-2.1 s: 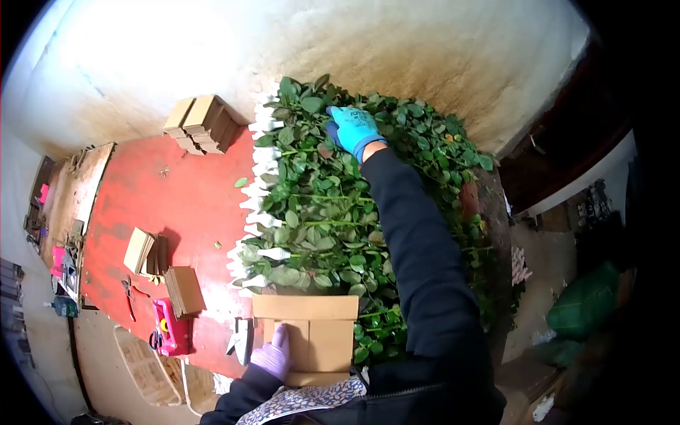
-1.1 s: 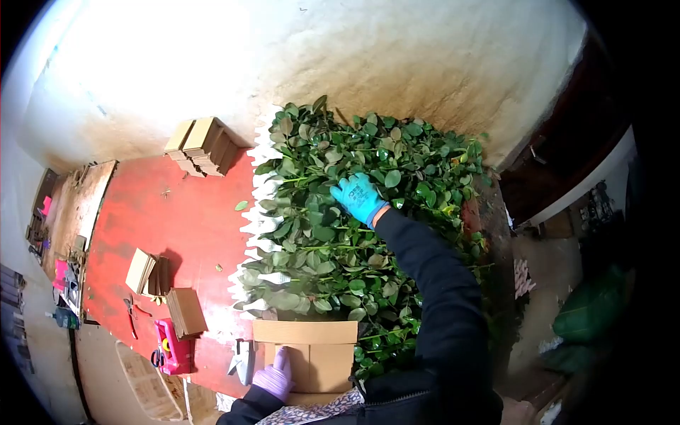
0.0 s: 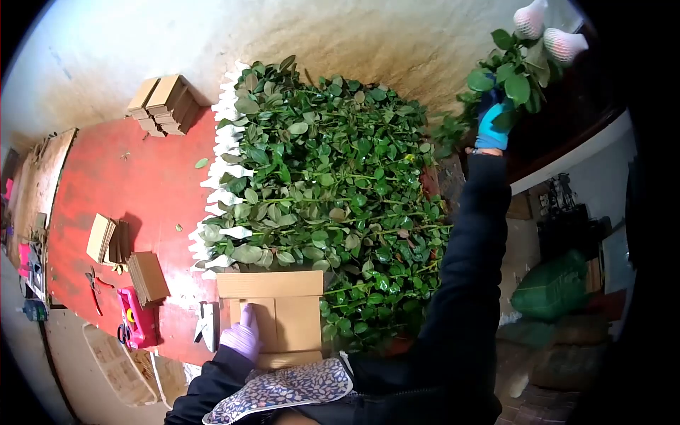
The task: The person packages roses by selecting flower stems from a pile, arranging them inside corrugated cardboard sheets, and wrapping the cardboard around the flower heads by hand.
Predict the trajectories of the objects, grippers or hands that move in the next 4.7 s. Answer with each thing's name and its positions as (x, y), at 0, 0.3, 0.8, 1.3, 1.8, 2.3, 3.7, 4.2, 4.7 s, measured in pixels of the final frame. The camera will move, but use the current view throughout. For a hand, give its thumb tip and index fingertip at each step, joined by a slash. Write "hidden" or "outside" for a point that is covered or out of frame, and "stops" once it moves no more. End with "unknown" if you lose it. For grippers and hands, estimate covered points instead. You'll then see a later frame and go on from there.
pair of roses with white net sleeves: (508, 83) (367, 116) (280, 228) (286, 247) (277, 234) (259, 233) (276, 232) (277, 200) (263, 197)
right hand: (481, 88)/(489, 79) (418, 128)/(414, 115) (294, 229)/(293, 224) (300, 265)/(297, 260) (300, 234)/(289, 224) (268, 198)/(271, 196) (280, 251)/(269, 237) (299, 208)/(289, 186) (271, 206)/(271, 197)

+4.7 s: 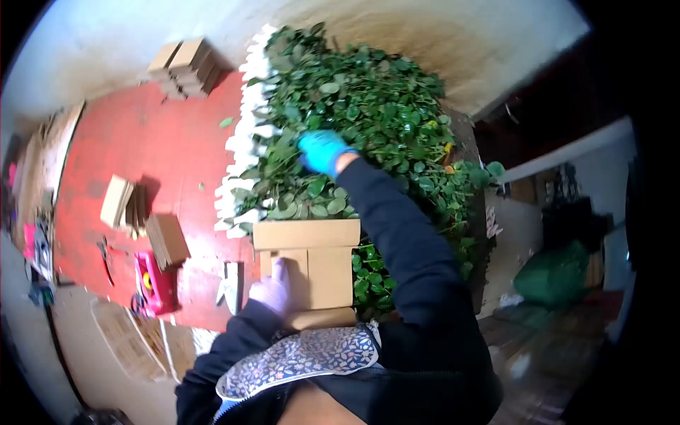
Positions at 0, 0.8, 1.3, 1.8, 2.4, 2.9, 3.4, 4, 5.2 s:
pair of roses with white net sleeves: (300, 149) (347, 75) (307, 138) (340, 119) (472, 110) (333, 107) (296, 127) hidden hidden
small bunch of roses with white net sleeves: hidden hidden hidden hidden hidden hidden hidden (348, 111) (343, 269)
left hand: (287, 303)/(278, 265) (287, 303)/(276, 265) (289, 305)/(278, 266) (288, 304)/(277, 268) (288, 303)/(277, 266) (287, 302)/(276, 267) (291, 303)/(279, 269) (289, 301)/(277, 267) (288, 278)/(287, 265)
right hand: (305, 159)/(305, 151) (365, 84)/(363, 69) (316, 149)/(314, 134) (364, 107)/(364, 89) (461, 121)/(464, 100) (358, 105)/(336, 92) (311, 133)/(306, 113) (356, 113)/(347, 102) (368, 278)/(360, 261)

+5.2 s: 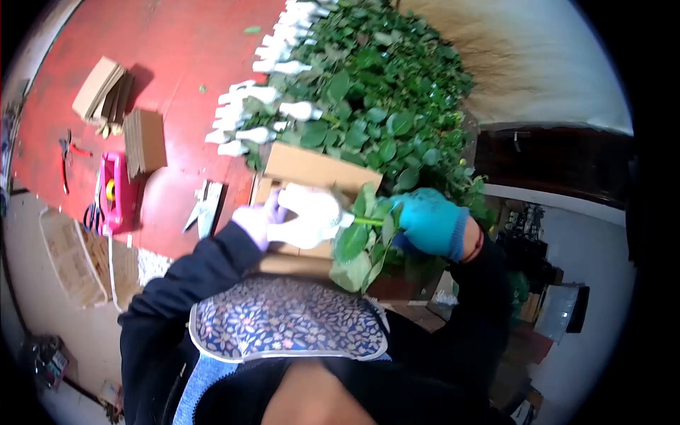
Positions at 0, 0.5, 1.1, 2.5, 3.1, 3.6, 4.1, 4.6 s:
small bunch of roses with white net sleeves: (367, 223) (323, 233) (322, 231) (318, 234) (319, 240) (311, 242) (316, 242) (328, 248)
left hand: (279, 215)/(281, 201) (274, 215)/(286, 202) (265, 237)/(279, 214) (277, 246)/(289, 215) (275, 253)/(288, 229) (283, 256)/(296, 231) (275, 254)/(290, 231) (278, 261)/(288, 236)
right hand: (392, 240)/(388, 220) (350, 241)/(350, 231) (346, 216)/(339, 218) (333, 230)/(335, 225) (340, 225)/(326, 205) (307, 214)/(309, 192) (305, 223)/(296, 212) (366, 98)/(364, 92)

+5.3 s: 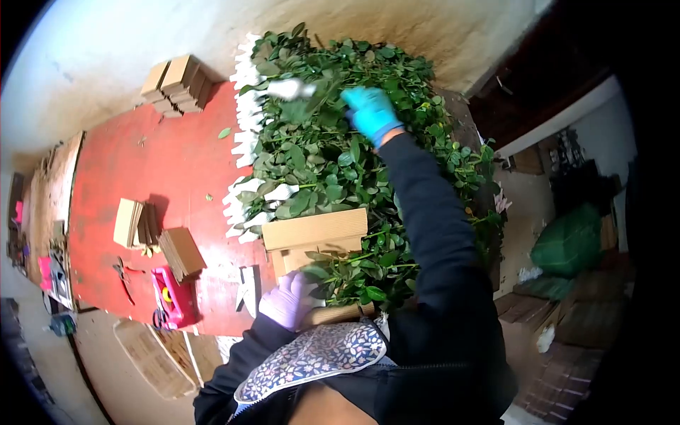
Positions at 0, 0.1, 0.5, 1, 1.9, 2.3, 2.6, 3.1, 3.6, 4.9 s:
long-stemmed pale rose: (335, 96) (365, 51) (312, 234) (331, 258) (336, 267) stops
long-stemmed pale rose: hidden hidden hidden hidden (300, 136) (379, 59) (332, 183) (326, 251) (321, 247) (332, 257)
right hand: (350, 106)/(346, 99) (378, 78)/(379, 65) (347, 227)/(336, 218) (354, 258)/(349, 253) (288, 145)/(289, 140) (395, 68)/(382, 55) (361, 178)/(343, 167) (342, 252)/(331, 241) (341, 252)/(329, 239) (331, 91)/(325, 78)

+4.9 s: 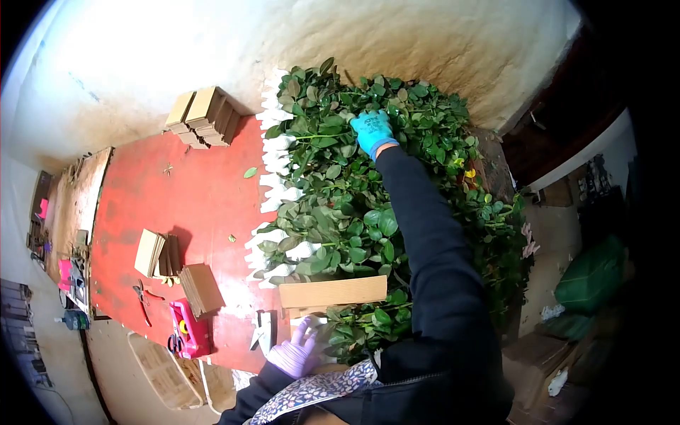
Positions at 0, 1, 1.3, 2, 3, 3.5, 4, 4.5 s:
long-stemmed pale rose: (340, 134) (380, 146) (364, 316) (349, 310) (340, 309) (339, 311) (341, 317) (336, 315)
white net bud sleeve: (276, 142) (260, 160) (300, 330) (307, 301) (280, 324) hidden hidden hidden
white net bud sleeve: hidden hidden hidden hidden (311, 329) (309, 330) (272, 336) hidden
left hand: (317, 361)/(307, 337) (319, 361)/(315, 327) (313, 348)/(311, 325) (298, 313)/(299, 302) (260, 326)/(260, 325) (299, 320)/(299, 314) (250, 319)/(251, 317) (300, 329)/(301, 328)
right hand: (361, 136)/(355, 121) (420, 171)/(423, 148) (402, 310)/(393, 301) (340, 329)/(336, 313) (340, 319)/(339, 313) (344, 319)/(336, 307) (338, 324)/(338, 308) (342, 328)/(338, 318)

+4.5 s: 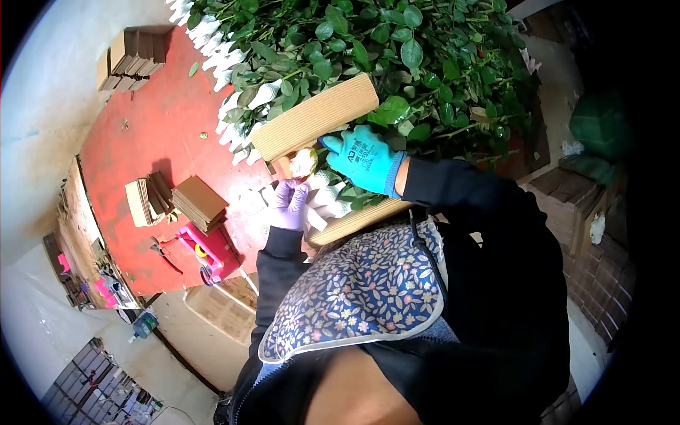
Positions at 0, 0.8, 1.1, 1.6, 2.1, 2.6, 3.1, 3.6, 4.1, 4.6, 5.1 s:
small bunch of roses with white net sleeves: (361, 199) (361, 199) (361, 199) (361, 199) (347, 193) (354, 190) (343, 201) (340, 201) (343, 198) (348, 197) (349, 196)
left hand: (302, 187)/(302, 187) (314, 208)/(309, 205) (304, 211)/(302, 213) (271, 298)/(259, 285) (323, 211)/(315, 213) (260, 261)/(257, 250) (320, 237)/(331, 220) (321, 219)/(313, 194) (330, 212)/(321, 200) (334, 210)/(322, 180) (332, 212)/(321, 183)
right hand: (347, 167)/(338, 157) (352, 175)/(347, 168) (354, 172)/(344, 165) (357, 172)/(341, 165) (361, 205)/(343, 199) (364, 196)/(360, 196) (345, 192)/(336, 183) (355, 191)/(348, 184) (344, 181)/(334, 172) (342, 170)/(322, 157) (338, 163)/(328, 157)

